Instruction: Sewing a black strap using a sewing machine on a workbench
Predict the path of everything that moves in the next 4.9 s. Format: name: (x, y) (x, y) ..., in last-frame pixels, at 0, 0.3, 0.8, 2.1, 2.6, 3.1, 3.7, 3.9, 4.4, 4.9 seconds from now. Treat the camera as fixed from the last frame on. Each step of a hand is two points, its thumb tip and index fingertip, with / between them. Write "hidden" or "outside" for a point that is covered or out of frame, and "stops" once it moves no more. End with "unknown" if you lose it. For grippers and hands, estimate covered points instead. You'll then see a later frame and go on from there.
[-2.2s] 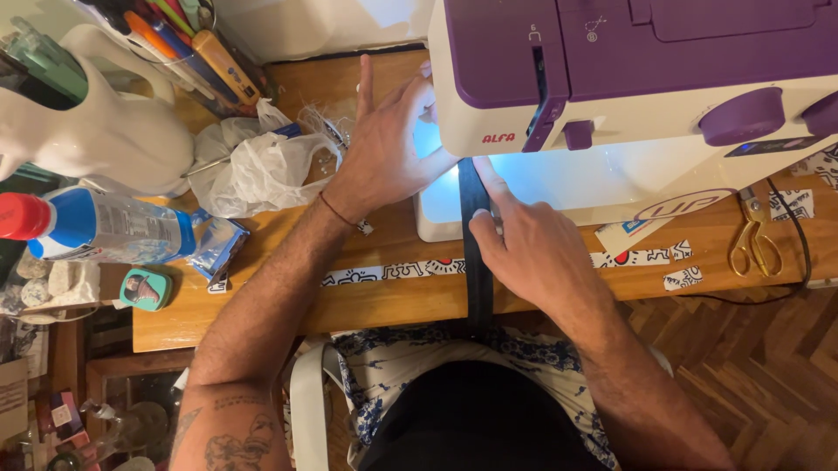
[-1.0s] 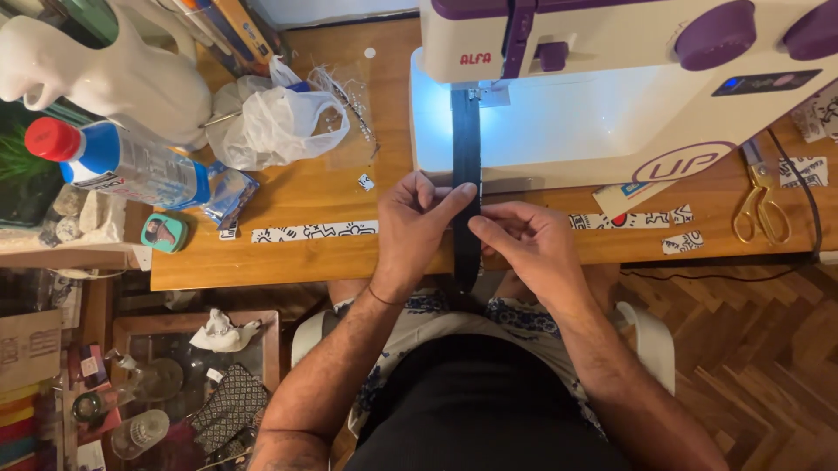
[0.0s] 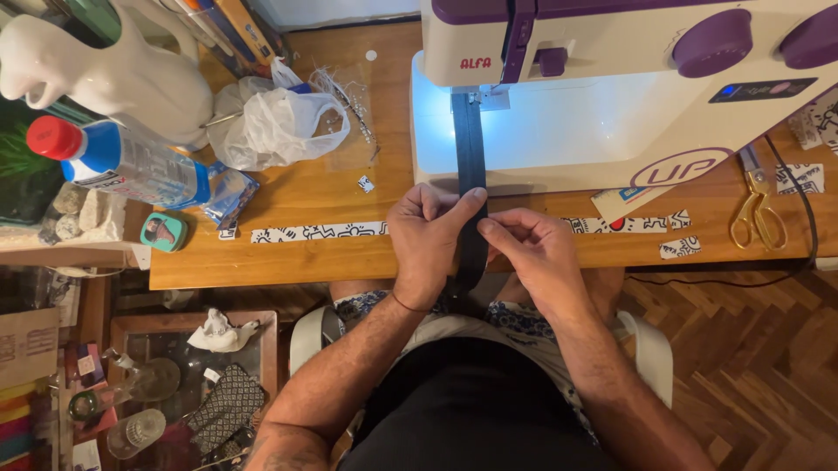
left hand: (480, 186)/(431, 216) (480, 185)/(433, 215) (472, 177)/(419, 210) (479, 131)/(469, 52) (478, 145)/(463, 36) (481, 141)/(464, 29) (478, 137)/(463, 20) (480, 130)/(466, 22) (478, 127)/(461, 13) (476, 120)/(453, 4)
right hand: (480, 225)/(480, 223) (481, 222)/(481, 220) (476, 219)/(477, 216) (480, 210)/(483, 202) (481, 203)/(484, 196) (482, 197)/(484, 189) (481, 188)/(483, 183) (481, 186)/(483, 181) (484, 179)/(501, 184) (487, 173)/(525, 186)

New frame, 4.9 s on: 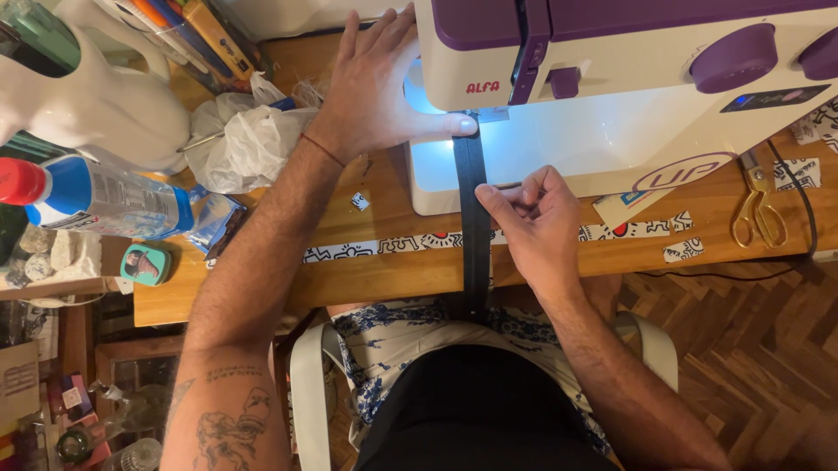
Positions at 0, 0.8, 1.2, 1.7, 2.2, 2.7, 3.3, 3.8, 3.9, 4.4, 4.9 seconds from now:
black zipper strap with patterned fabric backing: (474, 213) (470, 209) (468, 214) (464, 230) (469, 231) (463, 217) (461, 215) stops
left hand: (471, 135)/(441, 13) (480, 247)/(443, 259) (483, 266)/(446, 271) (473, 317)/(443, 333) (485, 313)/(452, 317) (461, 226)/(418, 248) (468, 228)/(427, 245) (470, 228)/(429, 248) (473, 228)/(431, 250) (476, 225)/(434, 250) (477, 218)/(434, 244)
right hand: (485, 190)/(525, 203) (490, 227)/(531, 222) (490, 246)/(526, 241) (483, 261)/(513, 253) (482, 265)/(506, 257) (482, 275)/(487, 245) (479, 274)/(472, 255) (477, 208)/(462, 196) (475, 204)/(460, 194) (474, 198)/(463, 191) (483, 198)/(462, 179)

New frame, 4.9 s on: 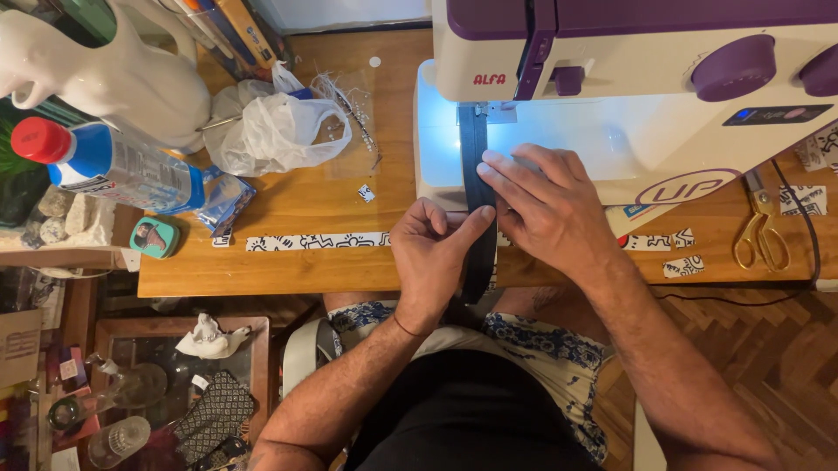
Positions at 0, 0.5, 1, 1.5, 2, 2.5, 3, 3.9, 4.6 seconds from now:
left hand: (490, 210)/(445, 233) (487, 200)/(443, 225) (486, 191)/(435, 215) (481, 201)/(434, 224) (472, 127)/(439, 77) (472, 127)/(438, 73) (468, 118)/(439, 69) (467, 107)/(433, 58) (441, 187)/(419, 191)
right hand: (497, 190)/(478, 168) (498, 194)/(480, 161) (486, 191)/(467, 140) (489, 198)/(472, 140) (495, 199)/(478, 142) (493, 211)/(478, 137) (493, 220)/(480, 134) (496, 211)/(480, 120) (517, 221)/(518, 179)

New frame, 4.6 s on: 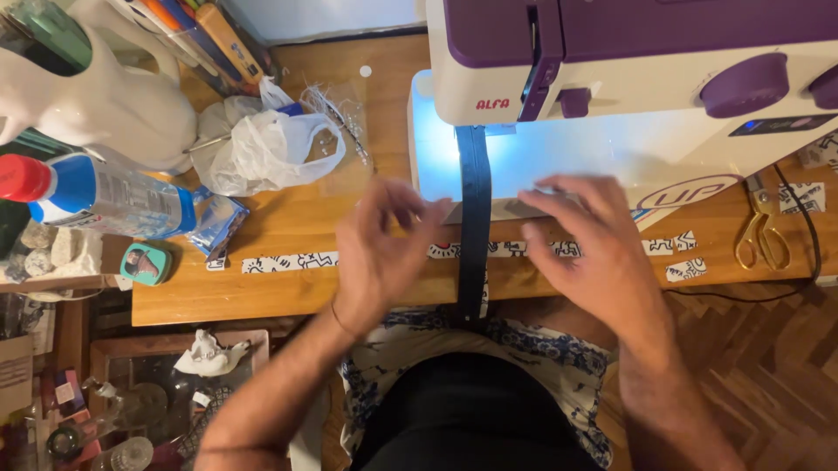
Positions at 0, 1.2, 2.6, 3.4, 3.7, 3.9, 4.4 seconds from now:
black zipper strap with patterned fabric backing: (474, 222) (473, 252) (477, 241) (481, 239) stops
left hand: (444, 206)/(421, 212) (481, 327)/(439, 327) (474, 178)/(458, 132) (485, 148)/(421, 54) (484, 146)/(415, 57) stops
right hand: (521, 237)/(522, 195) (472, 279)/(480, 263) (479, 296)/(482, 291) (484, 299)/(485, 296) (487, 295)/(487, 291) (485, 294)/(486, 292) (484, 289)/(489, 288)

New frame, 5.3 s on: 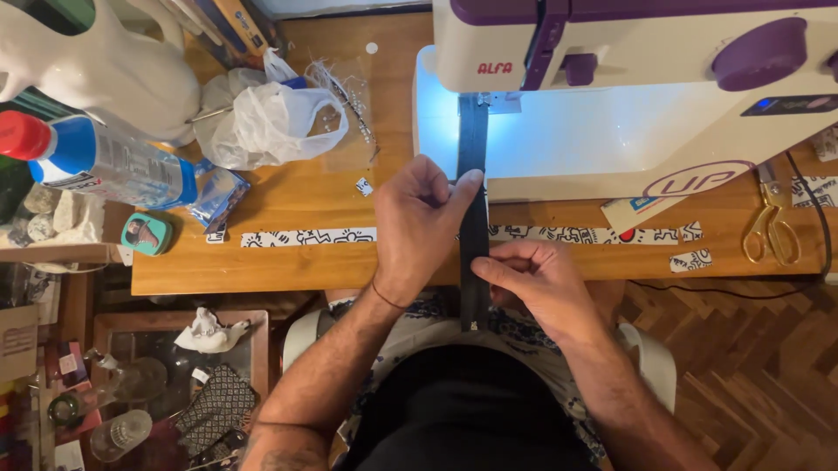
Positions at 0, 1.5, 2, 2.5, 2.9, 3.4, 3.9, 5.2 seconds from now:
black zipper strap with patterned fabric backing: (473, 212) (478, 194) (479, 193) (477, 192) (477, 191) (478, 190) (478, 189) (472, 197)
left hand: (471, 172)/(439, 204) (478, 177)/(446, 207) (486, 181)/(446, 207) (482, 181)/(441, 208) (481, 181)/(440, 210) (479, 174)/(438, 208) (478, 168)/(437, 208) (488, 205)/(433, 226)
right hand: (477, 265)/(479, 262) (487, 144)/(482, 147) (506, 166)/(484, 151) (512, 174)/(481, 145) (509, 179)/(481, 146) (511, 183)/(480, 139) (513, 182)/(481, 133) (511, 223)/(512, 207)

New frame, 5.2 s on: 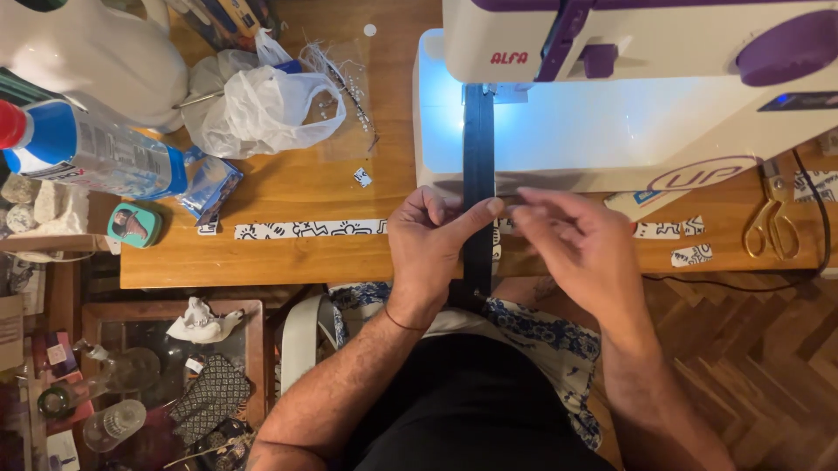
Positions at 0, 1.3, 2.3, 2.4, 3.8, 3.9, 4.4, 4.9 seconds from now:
black zipper strap with patterned fabric backing: (478, 190) (483, 204) (475, 216) (476, 216) (481, 204) (482, 204) (482, 200) (483, 196)
left hand: (494, 199)/(437, 219) (504, 143)/(471, 34) (494, 131)/outside (494, 133)/outside (490, 119)/outside (491, 118)/outside (496, 146)/(433, 26) (498, 153)/(428, 18)
right hand: (519, 218)/(519, 201) (488, 258)/(489, 241) (482, 259)/(483, 252) (482, 260)/(483, 251) (486, 241)/(490, 229) (487, 240)/(491, 228) (485, 230)/(487, 220) (488, 232)/(491, 218)

